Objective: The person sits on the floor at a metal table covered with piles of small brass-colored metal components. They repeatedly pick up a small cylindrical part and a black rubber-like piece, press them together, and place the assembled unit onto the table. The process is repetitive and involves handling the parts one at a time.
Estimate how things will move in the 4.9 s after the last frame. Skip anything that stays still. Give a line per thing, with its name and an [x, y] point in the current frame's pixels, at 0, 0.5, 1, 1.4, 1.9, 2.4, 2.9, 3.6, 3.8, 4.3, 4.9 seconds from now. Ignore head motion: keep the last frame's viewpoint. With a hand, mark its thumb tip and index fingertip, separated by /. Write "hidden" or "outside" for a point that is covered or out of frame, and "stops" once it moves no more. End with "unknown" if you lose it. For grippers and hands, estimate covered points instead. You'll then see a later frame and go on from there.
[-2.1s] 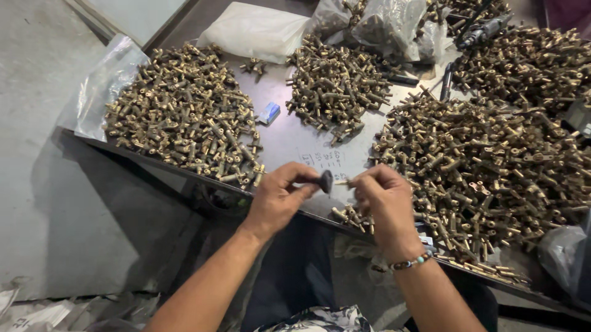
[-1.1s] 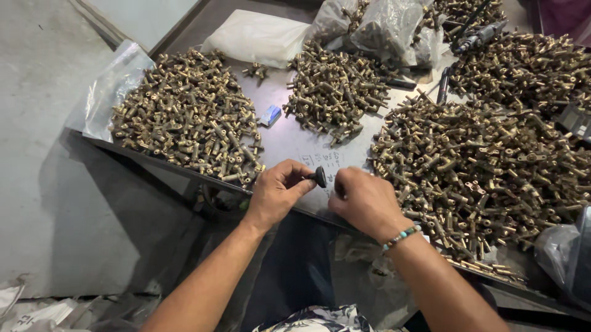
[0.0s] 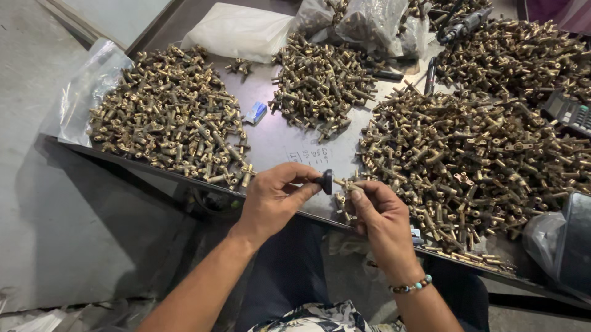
black round knob tool: [326, 182] [334, 192] [341, 197] [308, 168] [316, 180] [329, 186] [332, 200] [308, 174] [314, 185] [323, 188] [336, 193]
brass valve fitting: [348, 185] [349, 192] [354, 199] hidden hidden hidden hidden hidden hidden hidden hidden
brass valve fitting: hidden hidden hidden hidden hidden [355, 184] [348, 201] [367, 163] hidden hidden hidden
brass valve fitting: hidden hidden hidden hidden hidden hidden hidden [341, 194] [341, 194] [348, 181] [356, 188]
left hand: [317, 188]/[317, 177] [322, 193]/[325, 182] [327, 201]/[329, 193] [303, 174]/[298, 164] [308, 187]/[305, 176] [320, 193]/[319, 183] [321, 195]/[326, 191] [301, 183]/[298, 174] [307, 191]/[305, 182] [314, 196]/[312, 186] [326, 198]/[328, 188]
right hand: [357, 193]/[352, 189] [351, 203]/[350, 193] [364, 197]/[358, 201] [368, 143]/[367, 130] [326, 200]/[338, 197] [367, 188]/[362, 181] [352, 212]/[350, 198] [377, 156]/[374, 153] [331, 153]/[351, 124] [346, 180]/[347, 184] [358, 190]/[356, 189]

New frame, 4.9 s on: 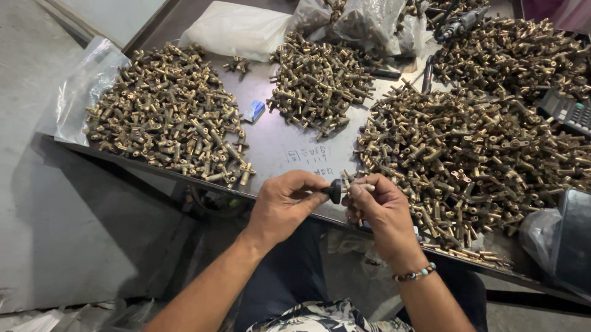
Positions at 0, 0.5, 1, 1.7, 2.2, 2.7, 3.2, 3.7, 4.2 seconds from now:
black round knob tool: [334, 191] [328, 195] [328, 174] [317, 175] [324, 172] [334, 171] [338, 176] [345, 188] [322, 174]
brass valve fitting: [355, 186] [348, 194] [342, 173] hidden hidden hidden hidden hidden hidden
brass valve fitting: hidden hidden hidden [342, 178] [344, 166] [352, 172] [351, 177] [355, 185] hidden
left hand: [324, 196]/[326, 186] [319, 194]/[324, 190] [319, 182]/[316, 174] [312, 182]/[307, 173] [315, 180]/[313, 170] [328, 178]/[327, 167] [328, 178]/[331, 173] [330, 190]/[331, 181] [315, 180]/[311, 172]
right hand: [356, 188]/[354, 187] [343, 198]/[344, 192] [348, 163]/[348, 178] [344, 188]/[352, 179] [343, 174]/[353, 160] [365, 169]/[359, 179] [357, 179]/[352, 175] [364, 179]/[361, 198] [356, 152]/[348, 140]

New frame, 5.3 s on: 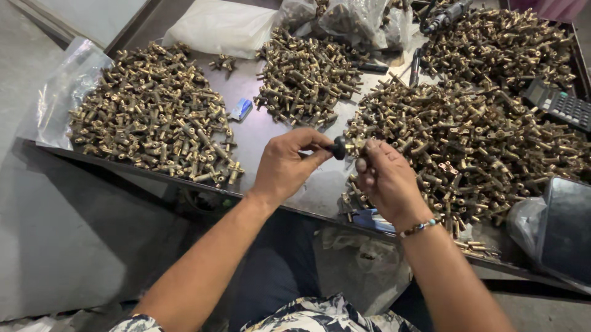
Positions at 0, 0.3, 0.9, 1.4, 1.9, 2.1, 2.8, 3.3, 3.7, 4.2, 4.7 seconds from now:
black round knob tool: [338, 148] [343, 163] [340, 170] [318, 152] [330, 166] [328, 165] [347, 168] [346, 175] [347, 179] [326, 163] [330, 169]
brass valve fitting: [356, 146] [356, 160] [355, 166] hidden hidden hidden hidden hidden hidden hidden hidden
brass valve fitting: hidden hidden hidden hidden hidden [357, 163] [365, 168] [365, 177] [361, 178] hidden hidden
left hand: [329, 153]/[329, 142] [333, 167]/[334, 157] [327, 176]/[328, 166] [312, 158]/[309, 147] [324, 171]/[325, 159] [323, 171]/[325, 158] [337, 173]/[337, 162] [337, 176]/[338, 166] [339, 182]/[339, 173] [316, 171]/[315, 161] [323, 176]/[321, 167]
right hand: [371, 144]/[367, 152] [367, 155]/[362, 162] [360, 167]/[359, 184] [334, 126]/[344, 117] [352, 184]/[357, 171] [357, 162]/[364, 163] [374, 170]/[370, 165] [366, 183]/[364, 173] [365, 177]/[360, 180] [358, 127]/[366, 104] [335, 205]/[348, 201]

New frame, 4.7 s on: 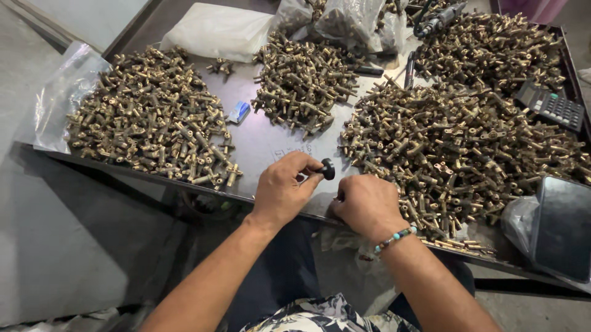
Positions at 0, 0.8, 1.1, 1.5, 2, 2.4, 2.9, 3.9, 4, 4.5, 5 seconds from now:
black round knob tool: [327, 169] [342, 169] [342, 178] [343, 178] [314, 158] [320, 168] [336, 171] [343, 183] [342, 185] [339, 182] [329, 180]
brass valve fitting: hidden [362, 172] [359, 181] [360, 178] [351, 127] hidden hidden hidden hidden hidden hidden
brass valve fitting: hidden hidden hidden hidden [347, 194] [344, 192] [360, 172] [361, 186] [359, 187] [366, 178] hidden
left hand: [320, 176]/[318, 167] [332, 176]/[333, 166] [332, 180]/[334, 172] [335, 183]/[335, 170] [310, 167]/[306, 158] [315, 176]/[310, 168] [329, 179]/[328, 169] [333, 184]/[336, 177] [332, 186]/[336, 178] [329, 189]/[328, 179] [321, 188]/[320, 178]
right hand: [333, 205]/[345, 201] [369, 176]/[365, 167] [364, 189]/[361, 178] [362, 183]/[357, 176] [367, 142]/[368, 121] [342, 204]/[357, 199] [366, 175]/[366, 167] [365, 190]/[359, 182] [361, 190]/[355, 182] [373, 171]/[369, 191] [352, 183]/[365, 176]

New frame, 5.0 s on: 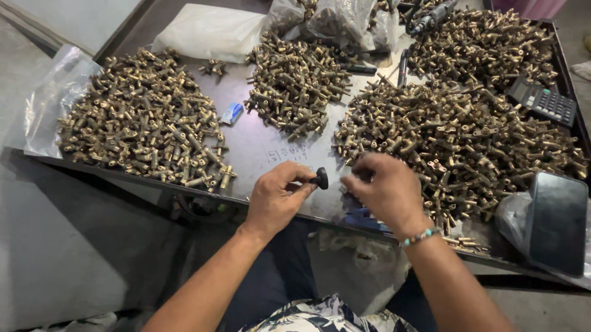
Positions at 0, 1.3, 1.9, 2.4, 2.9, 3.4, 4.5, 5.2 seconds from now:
black round knob tool: [320, 178] [347, 178] [336, 189] [340, 192] [318, 178] [318, 175] [341, 182] [345, 192]
brass valve fitting: hidden [363, 180] [353, 190] [355, 189] hidden hidden hidden hidden
brass valve fitting: hidden hidden hidden hidden hidden [345, 168] [360, 183] [360, 189]
left hand: [313, 186]/[312, 176] [336, 182]/[340, 171] [327, 187]/[331, 180] [327, 196]/[327, 188] [311, 185]/[308, 176] [311, 182]/[309, 175] [327, 188]/[330, 176] [331, 199]/[329, 189]
right hand: [344, 180]/[356, 173] [374, 178]/[364, 197] [352, 196]/[347, 193] [366, 185]/[359, 207] [339, 147]/[348, 146] [347, 164]/[348, 167] [358, 188]/[357, 180] [366, 187]/[361, 191]

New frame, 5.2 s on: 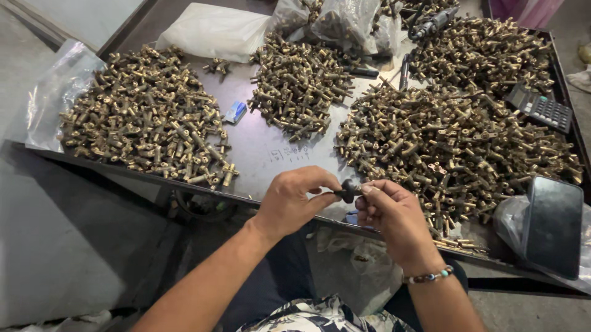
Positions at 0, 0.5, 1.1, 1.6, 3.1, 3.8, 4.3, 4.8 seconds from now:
black round knob tool: [347, 191] [317, 174] [322, 160] [375, 98] [361, 193] [363, 189] [354, 202] [350, 186]
brass valve fitting: hidden hidden [336, 152] [356, 151] [382, 192] [381, 194] [371, 203] [368, 188]
left hand: [333, 198]/[332, 188] [311, 181]/[307, 173] [316, 167]/[311, 160] [366, 102]/[362, 90] [348, 195]/[353, 186] [351, 192]/[355, 181] [345, 201]/[349, 192] [342, 191]/[340, 183]
right hand: [368, 187]/[363, 191] [339, 121]/[346, 101] [335, 155]/[343, 144] [353, 154]/[359, 155] [382, 200]/[384, 187] [386, 199]/[383, 189] [371, 212]/[371, 200] [380, 186]/[377, 186]

